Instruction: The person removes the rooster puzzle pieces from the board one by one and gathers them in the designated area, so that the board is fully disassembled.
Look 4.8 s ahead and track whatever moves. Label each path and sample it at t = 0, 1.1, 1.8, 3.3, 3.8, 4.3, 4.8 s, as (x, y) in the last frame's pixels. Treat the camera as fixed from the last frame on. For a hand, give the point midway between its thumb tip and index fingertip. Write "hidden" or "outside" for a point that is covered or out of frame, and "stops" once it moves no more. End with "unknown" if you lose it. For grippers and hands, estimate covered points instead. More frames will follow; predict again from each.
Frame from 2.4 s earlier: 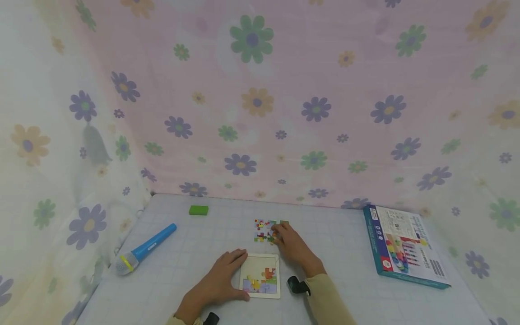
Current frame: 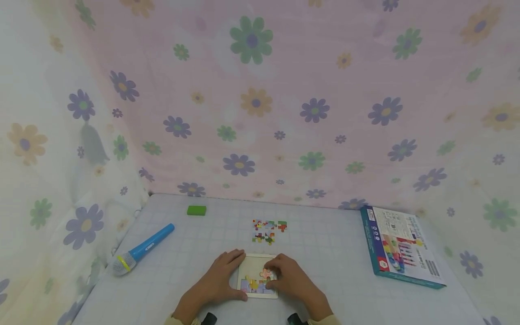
orange-red puzzle piece: (266, 274) (267, 274) (266, 273) (282, 240) stops
right hand: (268, 280) (269, 278) (269, 277) (286, 243) (287, 239) stops

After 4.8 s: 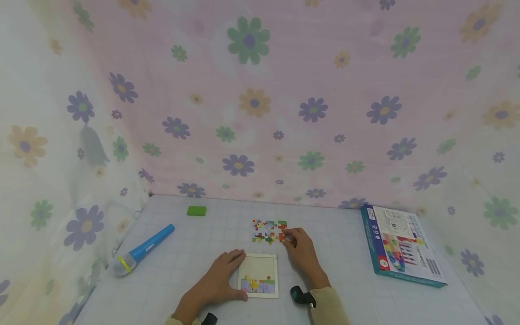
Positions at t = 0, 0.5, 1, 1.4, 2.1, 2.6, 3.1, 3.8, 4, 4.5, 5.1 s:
purple corner puzzle piece with yellow tip: (246, 285) (246, 285) (246, 285) (246, 285) (246, 285) (246, 286) (246, 285) (247, 281) (248, 277) (256, 256) (256, 250)
right hand: (289, 238) (288, 243) (278, 256) (267, 267) (249, 288) (250, 288) (250, 288) (251, 283) (253, 277) (261, 255) (262, 250)

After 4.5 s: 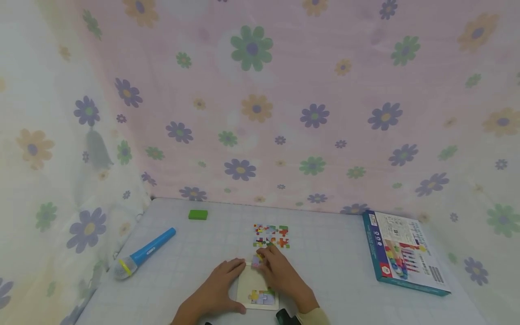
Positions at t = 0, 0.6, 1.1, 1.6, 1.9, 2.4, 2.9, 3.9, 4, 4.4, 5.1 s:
right hand: (262, 259) (263, 255) (262, 255) (263, 255) (263, 255) (260, 273) (258, 305) (260, 305) (260, 305) (260, 304) (259, 300)

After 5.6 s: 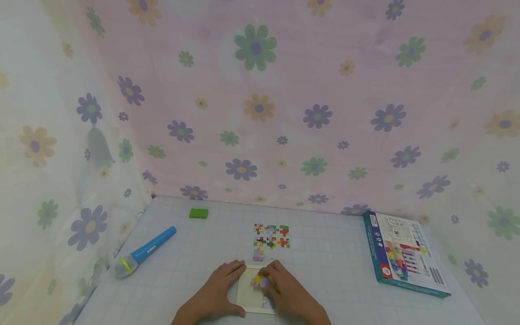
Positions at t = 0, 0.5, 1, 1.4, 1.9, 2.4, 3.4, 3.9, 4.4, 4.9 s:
yellow and purple puzzle piece: (260, 282) (270, 265) (271, 257) stops
right hand: (264, 283) (276, 267) (277, 258) (278, 258) (278, 259) (280, 259) (271, 292) (269, 302) (269, 307) (270, 307)

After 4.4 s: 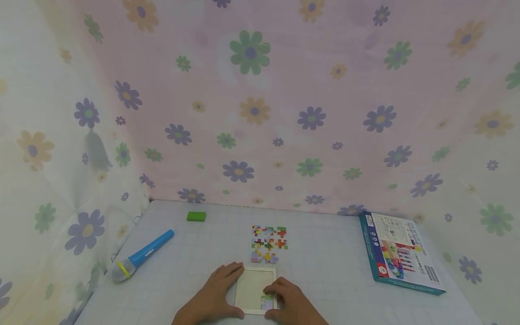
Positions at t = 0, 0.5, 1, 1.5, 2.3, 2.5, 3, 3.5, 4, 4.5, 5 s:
green and purple corner puzzle piece: (267, 302) (267, 303) (268, 302) (267, 302) (268, 301) (268, 301) (268, 300) (269, 296) (279, 273) (286, 259) (286, 257)
right hand: (267, 308) (268, 307) (268, 307) (268, 306) (269, 305) (269, 305) (270, 304) (270, 298) (282, 274) (289, 261) (289, 257)

